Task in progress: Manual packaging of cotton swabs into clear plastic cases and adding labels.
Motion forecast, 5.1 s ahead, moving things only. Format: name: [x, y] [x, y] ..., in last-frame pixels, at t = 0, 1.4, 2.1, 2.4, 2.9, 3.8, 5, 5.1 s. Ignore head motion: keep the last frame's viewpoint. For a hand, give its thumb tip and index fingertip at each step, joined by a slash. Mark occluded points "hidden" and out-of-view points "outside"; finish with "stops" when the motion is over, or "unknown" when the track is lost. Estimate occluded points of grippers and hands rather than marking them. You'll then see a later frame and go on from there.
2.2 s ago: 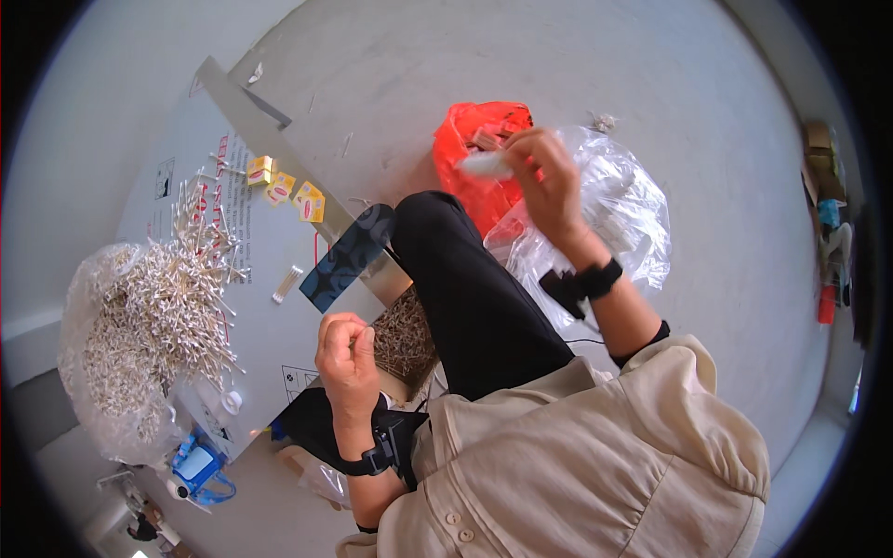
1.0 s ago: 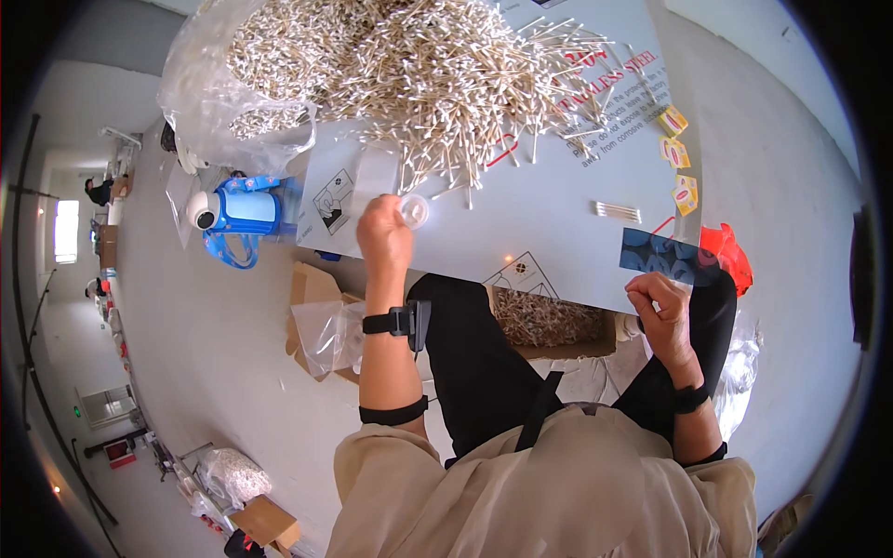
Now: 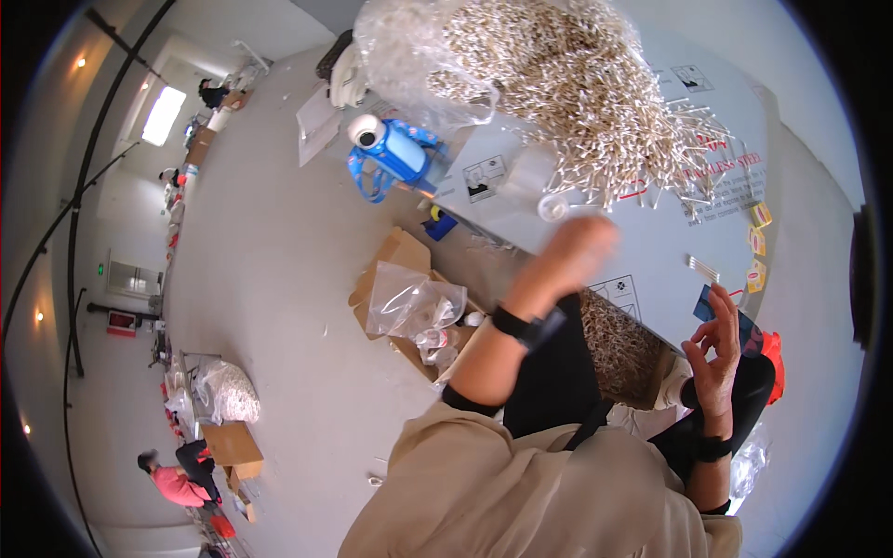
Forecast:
clear plastic sleeve: hidden [725, 367] [763, 346] [763, 340] [754, 346] [726, 333] [743, 341] [743, 341]
dark blue plastic guide sheet: [734, 322] [734, 322] [734, 322] [734, 322] [737, 341] [719, 324] [726, 329] [726, 329]
bunch of cotton swabs: [702, 268] [702, 268] [702, 268] [702, 268] [702, 268] [702, 268] [691, 278] [690, 282]
left hand: [608, 250]/[606, 251] [706, 389]/[694, 388] [751, 336]/[755, 333] [762, 330]/[761, 324] [752, 327]/[755, 324] [731, 310]/[731, 305] [671, 217]/[680, 207] [678, 236]/[684, 229]
right hand: [692, 347]/[708, 304] [710, 381]/[702, 390] [760, 369]/[752, 372] [755, 344]/[750, 345] [745, 346]/[740, 349] [703, 335]/[703, 344] [691, 292]/[696, 283] [689, 298]/[691, 296]

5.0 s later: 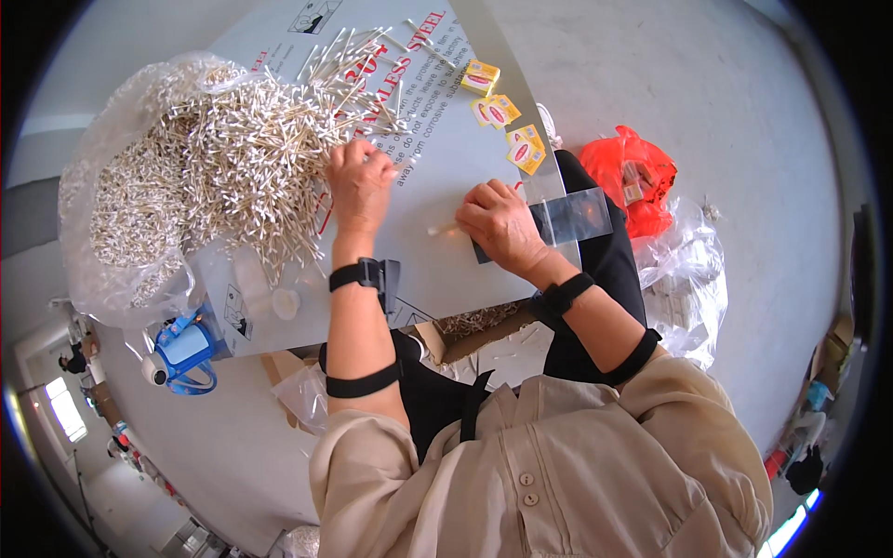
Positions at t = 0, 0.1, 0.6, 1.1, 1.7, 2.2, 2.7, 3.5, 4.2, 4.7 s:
left hand: [391, 177]/[389, 162] [413, 187]/[410, 178] [361, 171]/[334, 180] [391, 201]/[382, 204] [383, 171]/[386, 164] [396, 159]/[398, 154] [417, 285]/[415, 287] [438, 206]/[435, 198] [460, 245]/[434, 200] [412, 201]/[412, 178]
right hand: [470, 227]/[466, 217] [472, 237]/[471, 235] [474, 254]/[472, 246] [476, 253]/[475, 246] [474, 253]/[472, 248] [476, 252]/[476, 249] [476, 249]/[473, 248] [479, 255]/[476, 253] [499, 230]/[488, 215] [468, 185]/[457, 168]

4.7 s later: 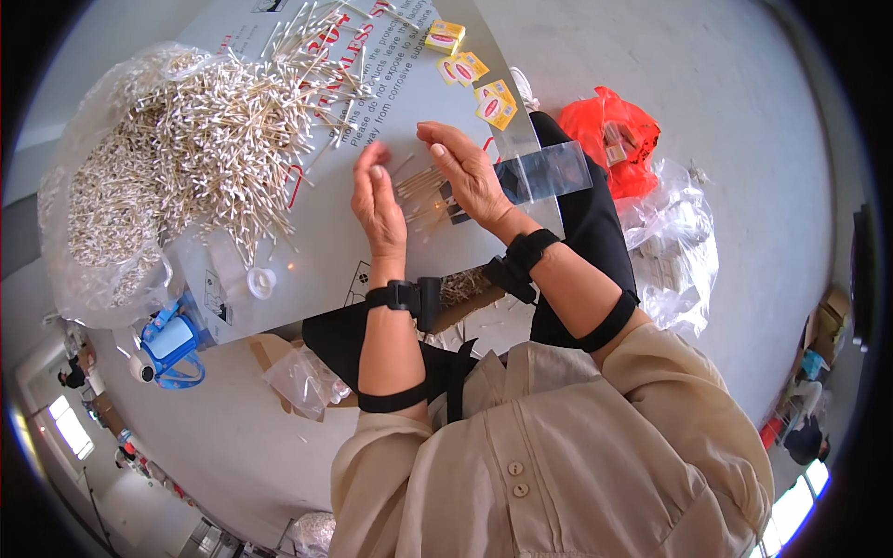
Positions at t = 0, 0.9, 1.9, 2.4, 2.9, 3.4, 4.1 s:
left hand: [376, 166]/[377, 144] [438, 239]/[432, 226] [385, 202]/[365, 173] [426, 211]/[397, 175] [382, 189]/[374, 160] [331, 150]/[316, 142] [347, 135]/[351, 124]
right hand: [434, 145]/[422, 129] [471, 158]/[460, 152] [484, 156]/[465, 142] [483, 162]/[463, 148] [461, 162]/[447, 148] [472, 178]/[472, 170] [468, 182]/[468, 172]

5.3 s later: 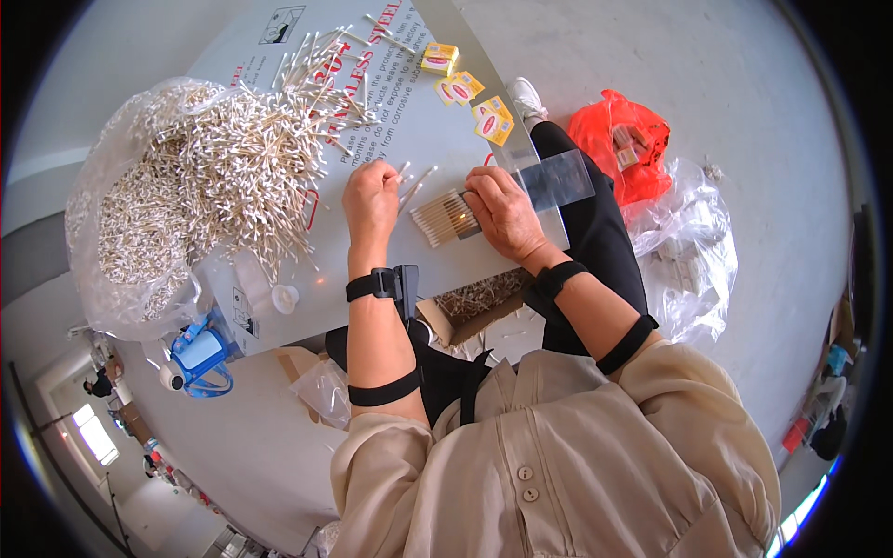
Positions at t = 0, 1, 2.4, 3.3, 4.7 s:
left hand: [393, 178]/[390, 176] [407, 187]/[408, 183] [400, 208]/[399, 199] [401, 189]/[402, 165] [418, 239]/[383, 213]

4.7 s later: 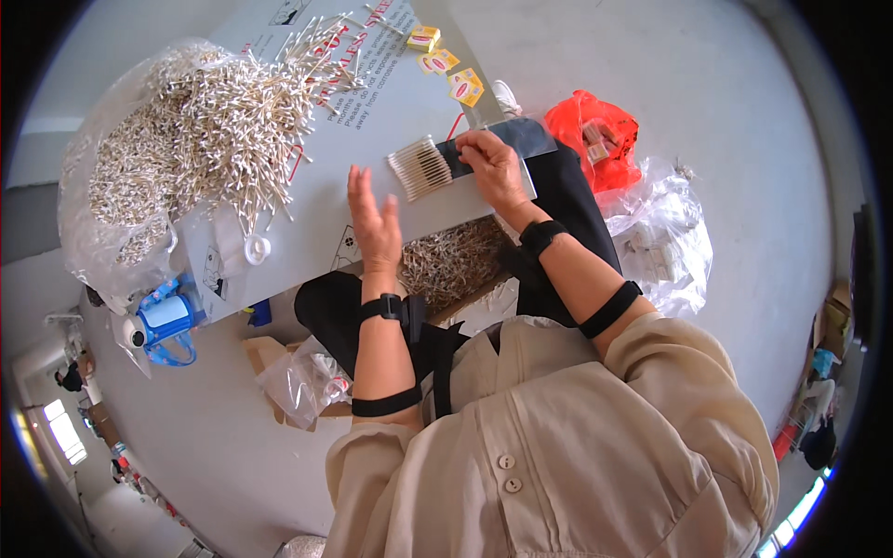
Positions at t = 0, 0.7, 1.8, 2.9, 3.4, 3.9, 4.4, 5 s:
left hand: [392, 192]/[362, 167] [446, 203]/[406, 162] unknown
right hand: [463, 145]/[457, 141] [455, 174]/[455, 171] [458, 181]/[457, 177] [457, 184]/[455, 177] [454, 183]/[451, 174] [449, 165]/[446, 159] stops

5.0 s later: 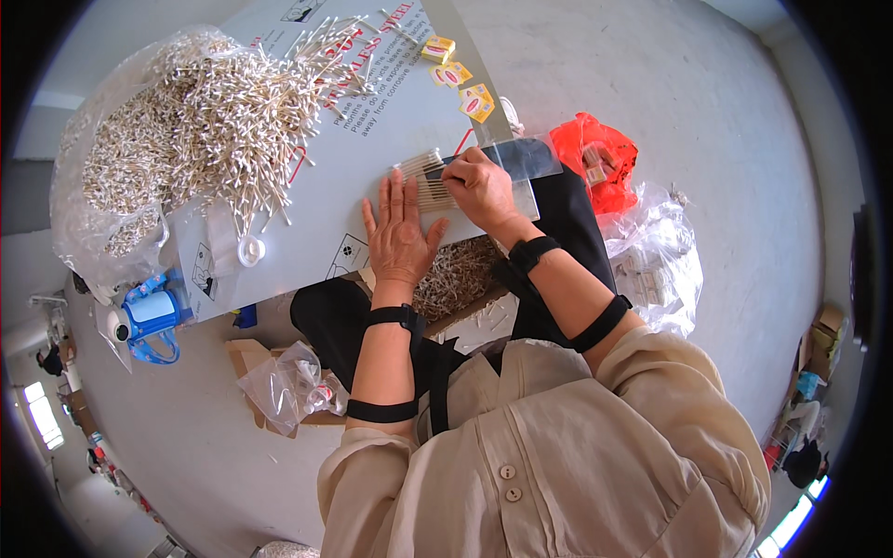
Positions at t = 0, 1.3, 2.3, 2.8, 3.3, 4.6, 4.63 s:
bunch of cotton swabs: [427, 181] [432, 194] [445, 181] [463, 176] stops
left hand: [446, 219]/[409, 176] [445, 220]/[410, 178] [421, 166]/[417, 148] [439, 158]/[430, 138] [476, 212]/[456, 160] [488, 200]/[457, 155] [488, 200]/[457, 155]
right hand: [449, 180]/[447, 178] [418, 139]/[418, 137] [458, 158]/[452, 142] [477, 150]/[469, 134] [483, 207]/[473, 158] [468, 166]/[473, 164] [468, 166]/[474, 165]

